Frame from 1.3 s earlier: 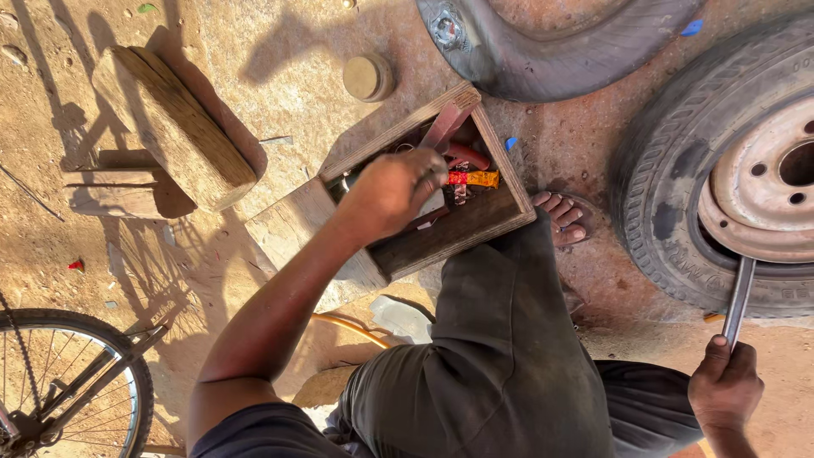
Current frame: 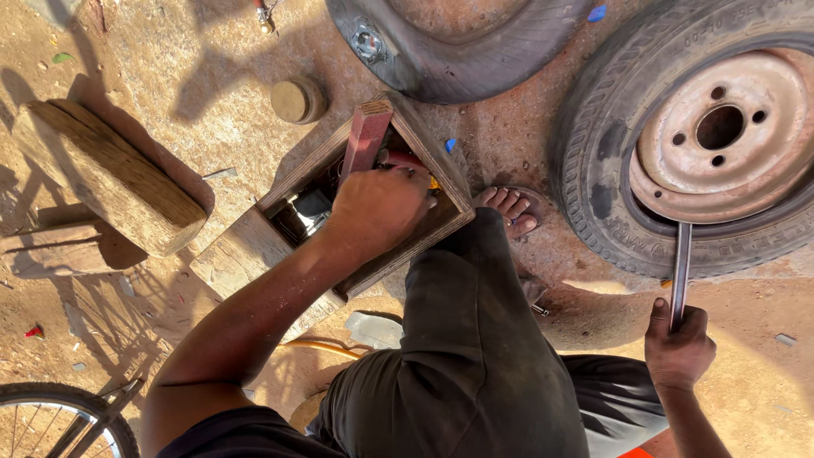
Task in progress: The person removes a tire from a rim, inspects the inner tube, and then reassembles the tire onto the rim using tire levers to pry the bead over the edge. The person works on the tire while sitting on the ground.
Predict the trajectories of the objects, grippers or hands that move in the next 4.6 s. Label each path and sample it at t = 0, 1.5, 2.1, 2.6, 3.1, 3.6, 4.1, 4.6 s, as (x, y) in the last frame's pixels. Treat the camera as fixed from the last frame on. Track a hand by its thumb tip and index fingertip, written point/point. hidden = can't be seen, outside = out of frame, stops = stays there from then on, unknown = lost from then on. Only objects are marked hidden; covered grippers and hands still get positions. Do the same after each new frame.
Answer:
gray rubber inner tube: (464, 64) (504, 155) (607, 137) (731, 251) (746, 366) (671, 283) (673, 294) (673, 294)
wide flat steel tire lever: (680, 280) (651, 286) (659, 295) (652, 313) (660, 262) (642, 332) (650, 338) (653, 336)
small red and yellow glue tube: (430, 181) hidden hidden outside stops
left hand: (421, 201)/(413, 191) outside outside outside/(803, 38) (731, 321)/(731, 298) (629, 301)/(655, 305) (471, 336)/(488, 343) (501, 336)/(496, 322)
right hand: (662, 303)/(674, 325) (640, 306)/(649, 322) (647, 318)/(652, 335) (646, 317)/(651, 332) (653, 329)/(642, 342) (690, 348)/(676, 337) (698, 352)/(686, 341) (698, 352)/(686, 338)

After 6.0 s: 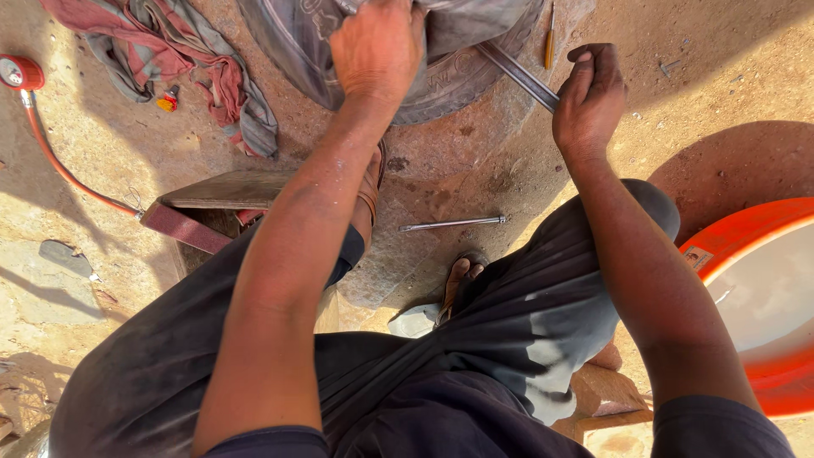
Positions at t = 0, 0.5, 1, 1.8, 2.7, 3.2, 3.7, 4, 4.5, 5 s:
gray rubber inner tube: (452, 19) (417, 15) (377, 11) stops
wide flat steel tire lever: (525, 80) (513, 71) (518, 81) (517, 83) (505, 90) (505, 87) (507, 83) (503, 90) (485, 102) (463, 90)
thin steel tire lever: (454, 223) (454, 223) (454, 223) (536, 165) (413, 101) (412, 96) (408, 98) (405, 111) (405, 106) (348, 93)
right hand: (591, 54)/(574, 60) (591, 55)/(574, 59) (511, 185)/(504, 178) (580, 216)/(578, 190) (448, 144)/(444, 106) (440, 138)/(442, 110) (412, 153)/(435, 103) (408, 153)/(426, 104) (417, 128)/(426, 101) (469, 119)/(442, 65)

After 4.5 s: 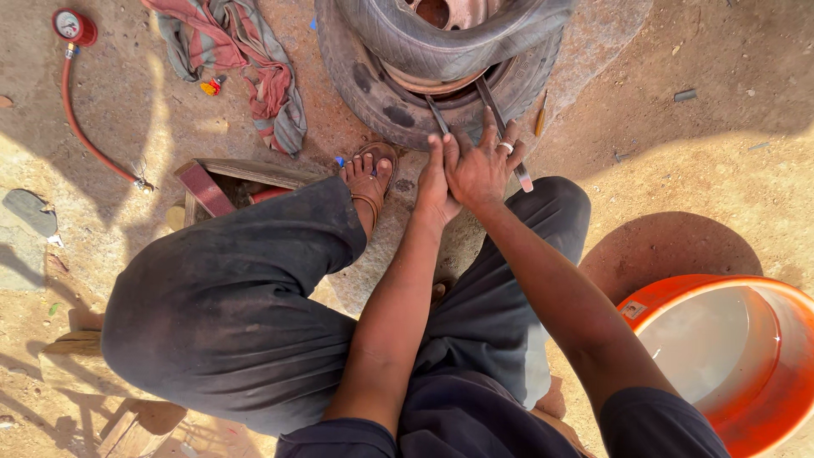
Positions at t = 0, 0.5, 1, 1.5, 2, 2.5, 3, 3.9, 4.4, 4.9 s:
wide flat steel tire lever: (504, 132) (492, 132) (506, 120) (505, 104) (484, 86) (485, 95) (490, 106) (492, 98) (494, 95) (499, 113)
thin steel tire lever: (440, 125) (396, 103) (418, 134) (420, 130) (412, 130) (416, 129) (404, 133) (403, 126) (407, 130) (412, 132)
left hand: (437, 142)/(461, 143) (410, 88)/(408, 98) (427, 145)/(408, 155) (433, 143)/(411, 162) (426, 137)/(410, 161) (429, 141)/(412, 163) (412, 138)/(412, 149) (416, 141)/(400, 148) (417, 144)/(401, 168) (429, 148)/(402, 164)
right hand: (450, 139)/(457, 125) (489, 143)/(476, 100) (513, 134)/(495, 101) (511, 128)/(536, 124) (498, 114)/(519, 116) (494, 122)/(519, 130) (491, 116)/(513, 118) (494, 119)/(517, 130) (496, 120)/(517, 128) outside/(573, 2)

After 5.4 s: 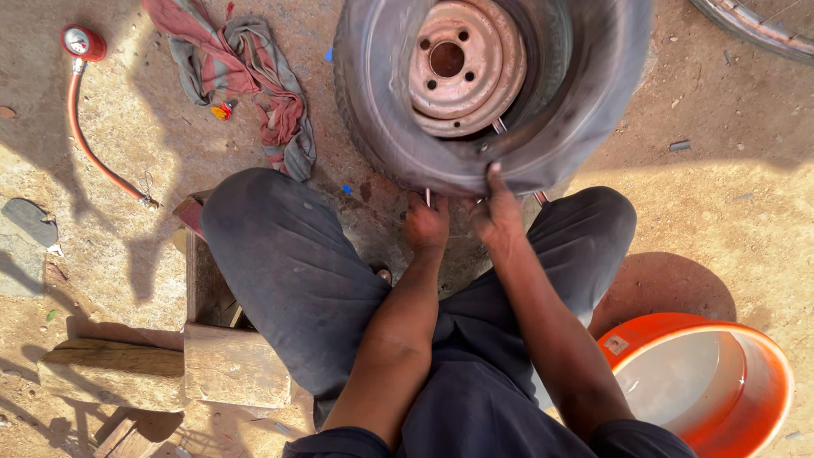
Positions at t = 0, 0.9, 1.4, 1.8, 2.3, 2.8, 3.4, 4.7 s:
gray rubber inner tube: (490, 159) (485, 148) (486, 147) (486, 141) (488, 135) (488, 134) (491, 134) (514, 155)
wide flat steel tire lever: (537, 191) (537, 191) (537, 191) (537, 191) (537, 191) (537, 191) (537, 191) (588, 206)
thin steel tire lever: (427, 196) (427, 203) (430, 202) (428, 201) (428, 201) (429, 200) (428, 197) (561, 240)
left hand: (441, 194)/(416, 198) (440, 192)/(408, 194) (442, 193)/(413, 198) (439, 192)/(413, 199) (441, 188)/(413, 196) (441, 188)/(414, 199) (441, 187)/(410, 193) (603, 361)/(585, 294)
right hand: (493, 164)/(488, 158) (449, 140)/(469, 160) (456, 141)/(459, 145) (458, 142)/(476, 142) (460, 133)/(474, 131) (460, 135)/(463, 132) (460, 132)/(465, 127) (575, 219)/(585, 199)

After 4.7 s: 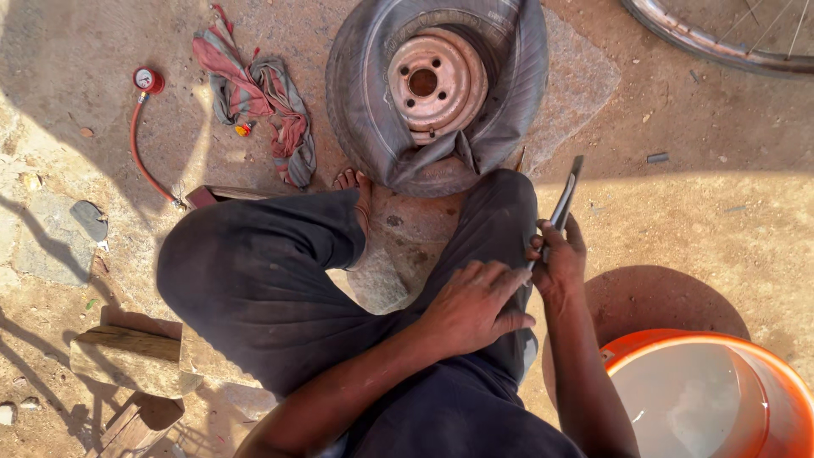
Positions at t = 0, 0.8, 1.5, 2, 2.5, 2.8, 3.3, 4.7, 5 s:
gray rubber inner tube: (464, 142) (450, 102) (433, 101) (431, 118) (418, 112) (421, 115) (420, 112) (401, 102) (406, 100)
car tire on rusty rim: (425, 85) (436, 71) (441, 66) (430, 96) (419, 101) (426, 107) (423, 102) (429, 118) (438, 121)
wide flat steel tire lever: (561, 214) (562, 156) stops
thin steel tire lever: (539, 248) (552, 167) stops
left hand: (537, 326)/(529, 269) (370, 126)/(384, 103) (406, 128)/(382, 96) (405, 157)/(373, 137) (390, 171)/(386, 147) (403, 183)/(392, 157) (414, 178)/(393, 155) (416, 192)/(394, 175) (413, 193)/(395, 174)
right hand: (548, 225)/(560, 210) (395, 127)/(406, 96) (402, 143)/(433, 101) (445, 170)/(443, 155) (416, 160)/(435, 151) (413, 149)/(436, 144) (424, 164)/(441, 144) (420, 185)/(417, 185) (422, 179)/(421, 187)

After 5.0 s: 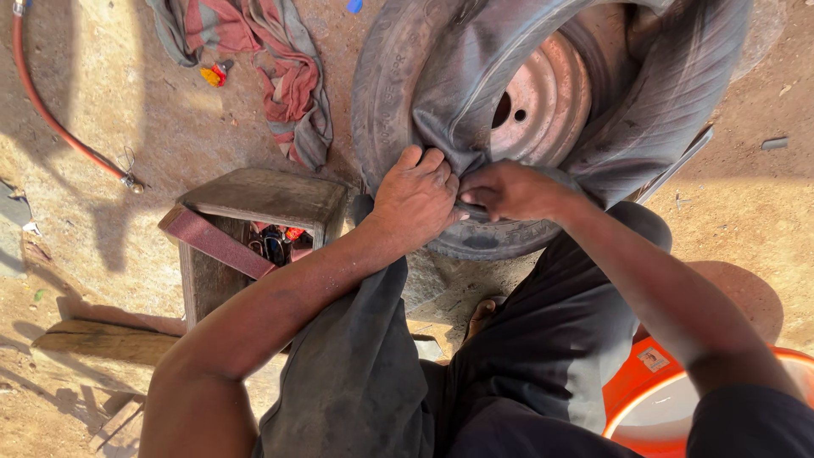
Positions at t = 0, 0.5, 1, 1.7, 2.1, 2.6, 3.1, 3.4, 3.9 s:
gray rubber inner tube: (471, 102) (485, 89) (479, 97) (467, 91) (475, 81) (444, 89) (455, 78) (502, 71) (494, 68)
car tire on rusty rim: (502, 108) (504, 113) (500, 115) (496, 111) (500, 108) (491, 94) (493, 106) (497, 118) (497, 116)
left hand: (460, 221)/(433, 185) (456, 220)/(432, 189) (453, 216)/(431, 184) (436, 203)/(431, 175) (420, 117)/(408, 86) (476, 206)/(453, 164) (457, 230)/(425, 207) (452, 222)/(430, 199) (451, 196)/(441, 179)
right hand: (470, 193)/(465, 196) (438, 132)/(475, 138) (449, 176)/(447, 171) (464, 177)/(458, 193) (431, 192)/(458, 186) (465, 161)/(485, 105) (461, 171)/(470, 166) (448, 198)/(436, 190) (443, 220)/(458, 204)

